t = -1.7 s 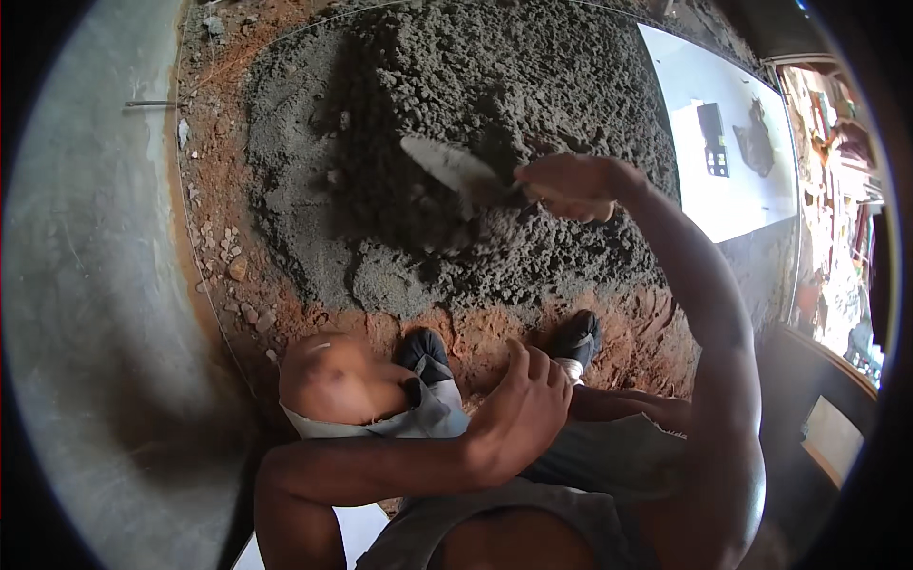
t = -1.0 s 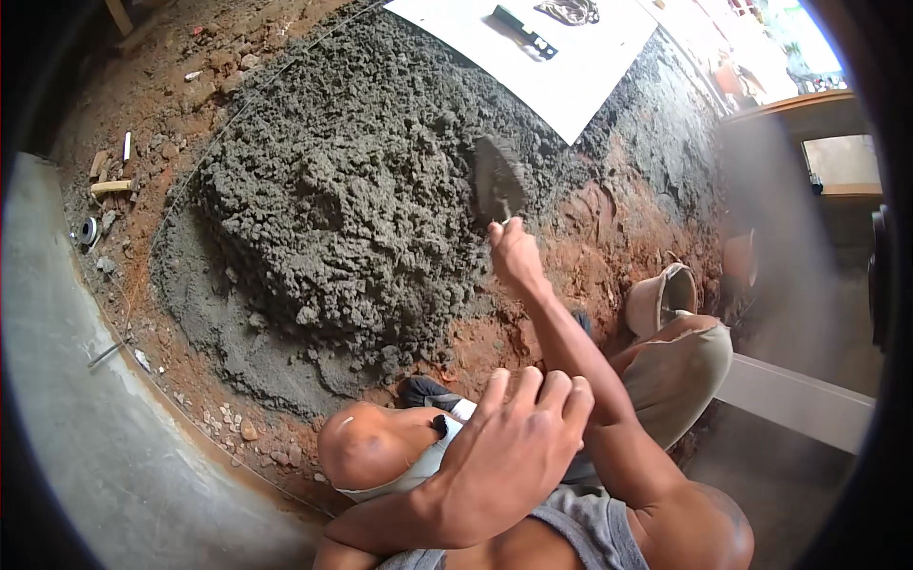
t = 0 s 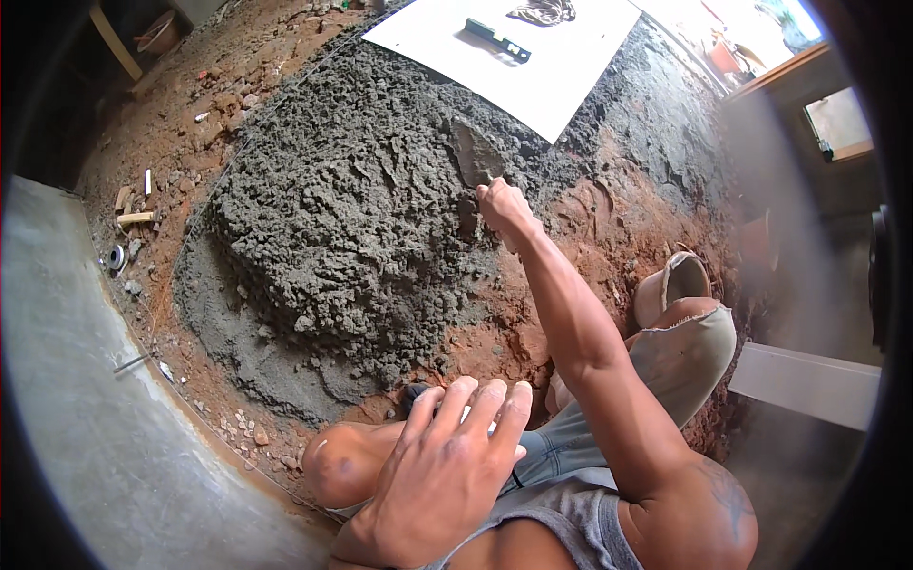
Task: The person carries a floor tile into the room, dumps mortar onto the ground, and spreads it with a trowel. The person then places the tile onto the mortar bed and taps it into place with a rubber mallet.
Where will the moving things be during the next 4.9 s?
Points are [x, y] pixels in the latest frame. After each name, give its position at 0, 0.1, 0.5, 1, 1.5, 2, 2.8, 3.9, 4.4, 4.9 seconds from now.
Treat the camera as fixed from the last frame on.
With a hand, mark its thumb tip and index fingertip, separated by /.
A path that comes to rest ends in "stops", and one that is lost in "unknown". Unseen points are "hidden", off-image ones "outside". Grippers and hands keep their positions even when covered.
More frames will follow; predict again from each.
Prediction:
steel trowel with wooden handle: [481, 162] [486, 167] [507, 176] [487, 176] [404, 102] [356, 99] [257, 209] [256, 181] [271, 171] [306, 234]
left hand: [518, 451]/[524, 385] [517, 449]/[520, 383] [524, 451]/[530, 383] [513, 453]/[525, 388] [502, 426]/[496, 383] [507, 422]/[493, 363] [490, 396]/[466, 365] [490, 410]/[459, 369] [438, 409]/[418, 359] [439, 411]/[421, 365]
right hand: [482, 180]/[493, 195] [490, 185]/[497, 200] [513, 194]/[517, 198] [500, 175]/[483, 191] [404, 104]/[389, 115] [363, 94]/[360, 111] [267, 202]/[276, 221] [280, 181]/[290, 175] [300, 166]/[302, 162] [341, 218]/[349, 212]

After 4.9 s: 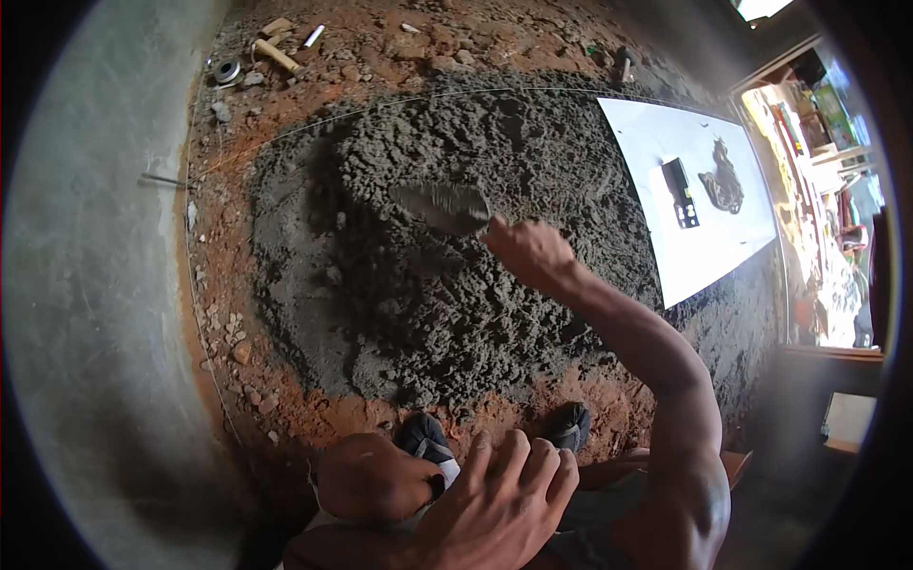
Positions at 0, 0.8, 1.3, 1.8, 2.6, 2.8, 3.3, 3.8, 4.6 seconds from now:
steel trowel with wooden handle: [456, 212] [459, 230] [535, 255] [442, 292] [579, 315] [479, 239] [555, 257] [645, 247] [528, 214]
left hand: [553, 495]/[564, 452] [585, 506]/[596, 460] [575, 520]/[585, 471] [582, 533]/[591, 492] [567, 538]/[600, 500] [575, 533]/[608, 496] [572, 535]/[616, 499] [546, 528]/[582, 485] [499, 505]/[514, 449]
right hand: [500, 230]/[506, 229] [487, 236]/[486, 264] [554, 271]/[537, 288] [456, 346]/[466, 344] [564, 348]/[569, 349] [501, 289]/[499, 290] [555, 289]/[549, 299] [632, 282]/[637, 284] [564, 247]/[574, 239]

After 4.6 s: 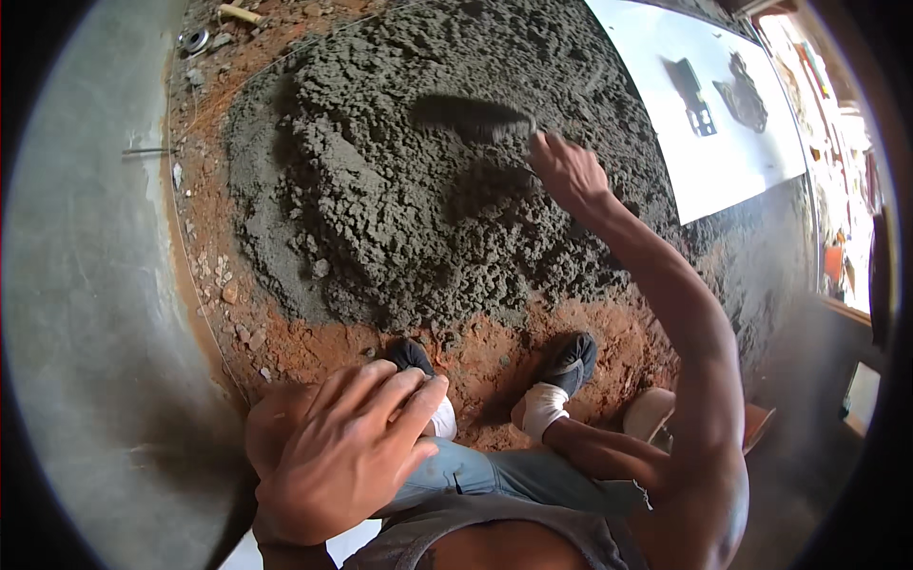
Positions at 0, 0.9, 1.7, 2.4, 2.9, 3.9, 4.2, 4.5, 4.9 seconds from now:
steel trowel with wooden handle: [489, 121] [555, 196] [514, 81] [503, 17] [373, 59] [469, 228] [445, 203] [374, 257] [457, 219]
left hand: [430, 448]/[439, 378] [409, 460]/[415, 389] [401, 474]/[410, 415] [407, 462]/[415, 400] [405, 490]/[405, 434] [420, 507]/[419, 440] [419, 500]/[422, 437] [409, 486]/[429, 420] [448, 487]/[498, 424]
right hand: [535, 153]/[547, 143] [588, 213]/[593, 197] [549, 103]/[559, 133] [528, 47]/[540, 37] [416, 73]/[420, 58] [516, 246]/[522, 227] [495, 244]/[497, 230] [380, 304]/[401, 303] [467, 262]/[477, 276]

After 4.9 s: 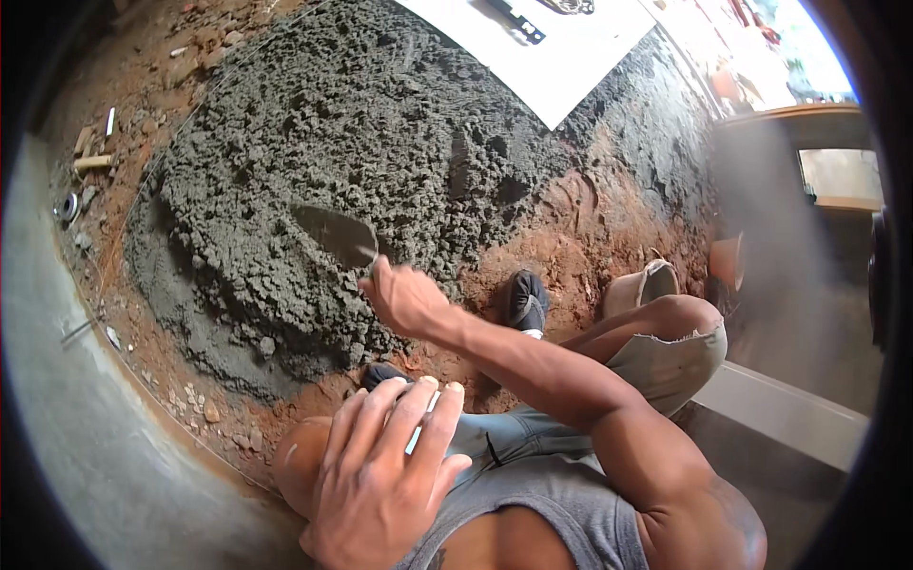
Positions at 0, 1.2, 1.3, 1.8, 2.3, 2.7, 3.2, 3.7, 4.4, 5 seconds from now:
steel trowel with wooden handle: [348, 239] [392, 154] [406, 122] [318, 74] [360, 90] [351, 33] [383, 9] [361, 12] [410, 18] [411, 64]
left hand: [459, 464]/[456, 387] [439, 449]/[435, 377] [435, 447]/[427, 377] [425, 438]/[403, 380] [401, 419]/[363, 366] [406, 414]/[364, 366] [393, 417]/[353, 394] [378, 418]/[345, 386] [391, 424]/[344, 397] [403, 457]/[364, 407]
right hand: [376, 270]/[393, 277] [430, 164]/[447, 168] [440, 128]/[453, 132] [358, 74]/[366, 70] [401, 88]/[412, 87] [379, 28]/[393, 33] [395, 7]/[401, 30] [362, 12]/[359, 35] [404, 24]/[417, 31] [418, 88]/[430, 96]

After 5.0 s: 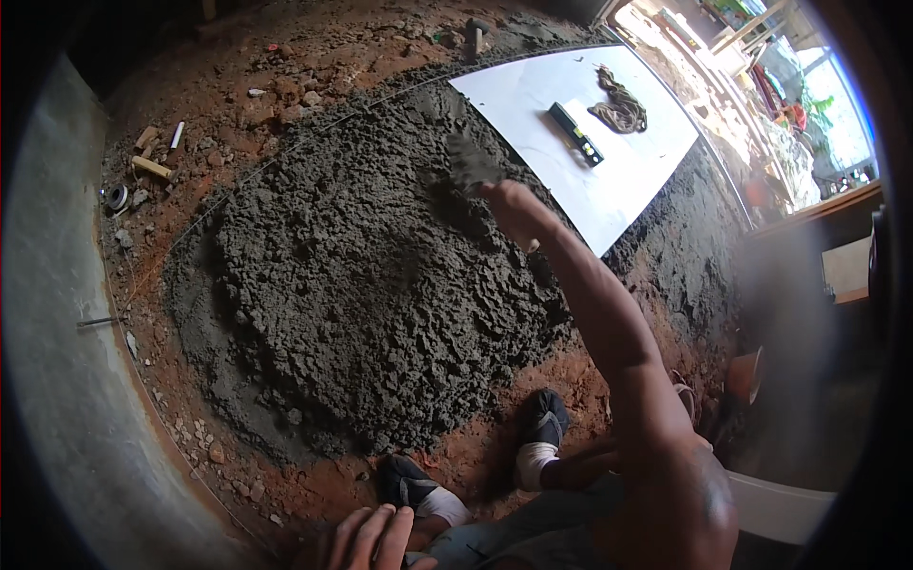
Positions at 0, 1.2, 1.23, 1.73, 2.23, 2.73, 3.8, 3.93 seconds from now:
steel trowel with wooden handle: [476, 171] [408, 130] [426, 134] [411, 129] [424, 124] [454, 141] [541, 206] [554, 187]
left hand: [430, 557]/[402, 512] [404, 524]/[376, 490] [405, 524]/[376, 490] [422, 520]/[381, 479] [421, 520]/[389, 484] [426, 524]/[393, 489] [434, 520]/[399, 474] [434, 520]/[395, 475]
right hand: [480, 198]/[490, 207] [429, 115]/[427, 111] [433, 116]/[430, 112] [428, 116]/[429, 113] [450, 123]/[451, 121] [478, 138]/[479, 142] [553, 204]/[552, 206] [551, 198]/[553, 195]

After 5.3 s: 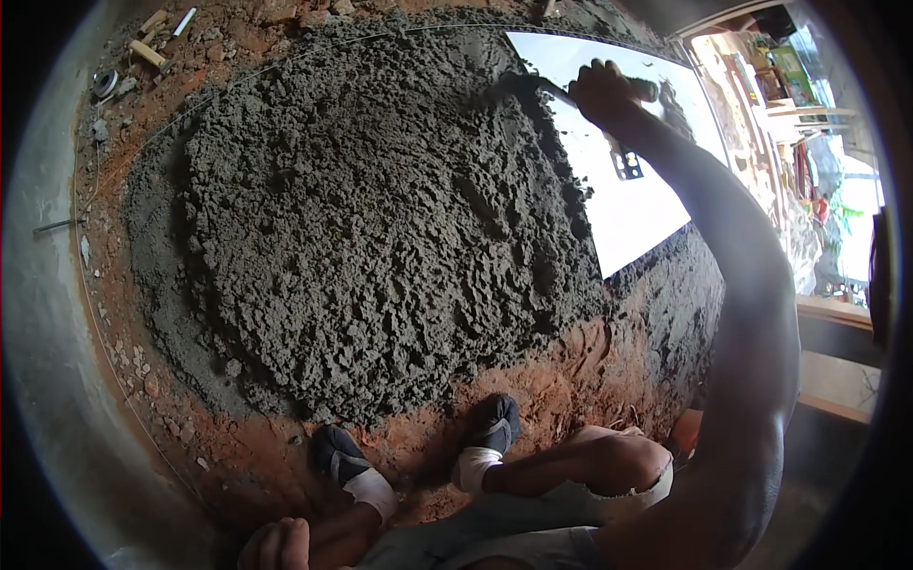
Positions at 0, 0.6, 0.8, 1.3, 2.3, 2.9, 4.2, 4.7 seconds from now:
steel trowel with wooden handle: [562, 94] [620, 260] [632, 321] [580, 362] [624, 372] [544, 253] [467, 236] [405, 335]
left hand: [337, 566]/[295, 524] outside/[310, 530] [327, 558]/[308, 516] [518, 105]/[508, 74] [538, 313]/[565, 308] [208, 503]/[212, 483] outside/[218, 553] outside/[221, 553]
right hand: [580, 93]/[584, 91] [648, 270]/[650, 267] [658, 328]/[660, 323] [591, 402]/[593, 398] [613, 407]/[613, 402] [550, 268]/[549, 287] [464, 272]/[465, 283] [443, 372]/[444, 374]

